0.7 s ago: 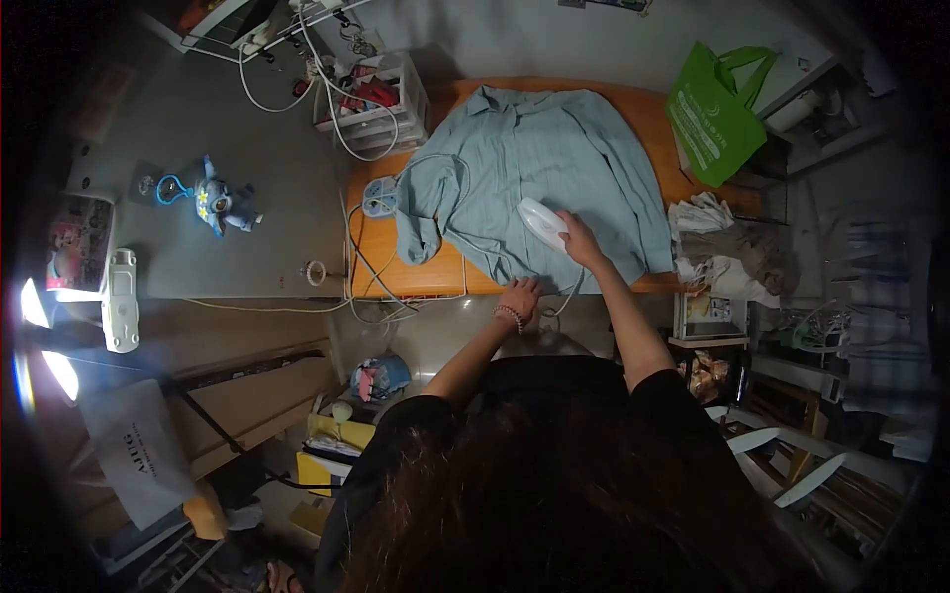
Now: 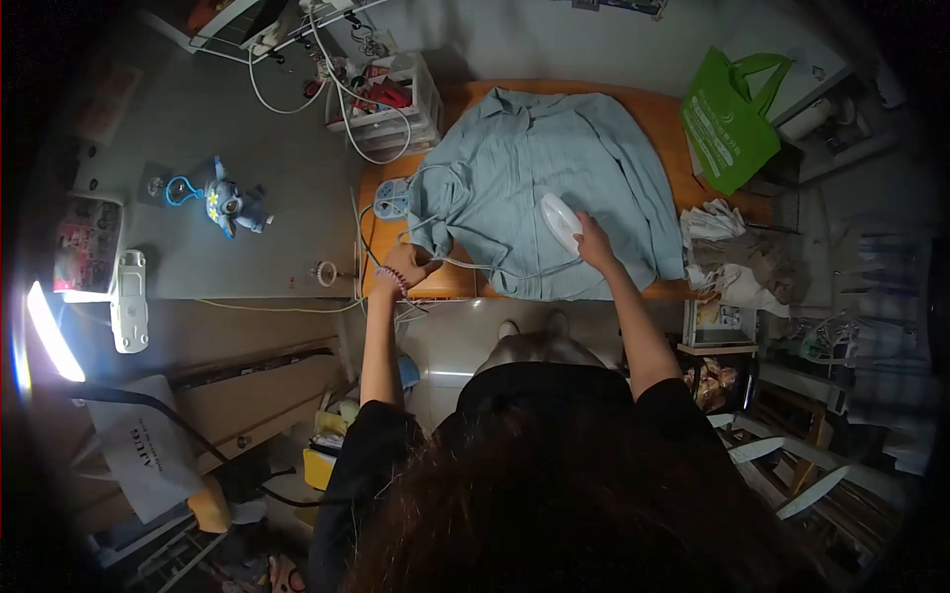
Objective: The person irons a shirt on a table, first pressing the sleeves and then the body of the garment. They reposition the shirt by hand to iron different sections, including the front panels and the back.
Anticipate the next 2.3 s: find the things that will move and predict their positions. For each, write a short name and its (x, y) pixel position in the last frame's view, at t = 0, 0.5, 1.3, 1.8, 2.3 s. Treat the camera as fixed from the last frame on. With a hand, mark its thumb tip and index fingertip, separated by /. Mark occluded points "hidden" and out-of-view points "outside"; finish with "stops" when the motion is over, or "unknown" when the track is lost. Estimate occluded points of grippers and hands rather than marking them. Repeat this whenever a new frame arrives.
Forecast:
left hand: (439, 261)/(428, 269) (470, 272)/(460, 241) (506, 280)/(509, 273) (505, 253)/(479, 229) (500, 264)/(491, 233)

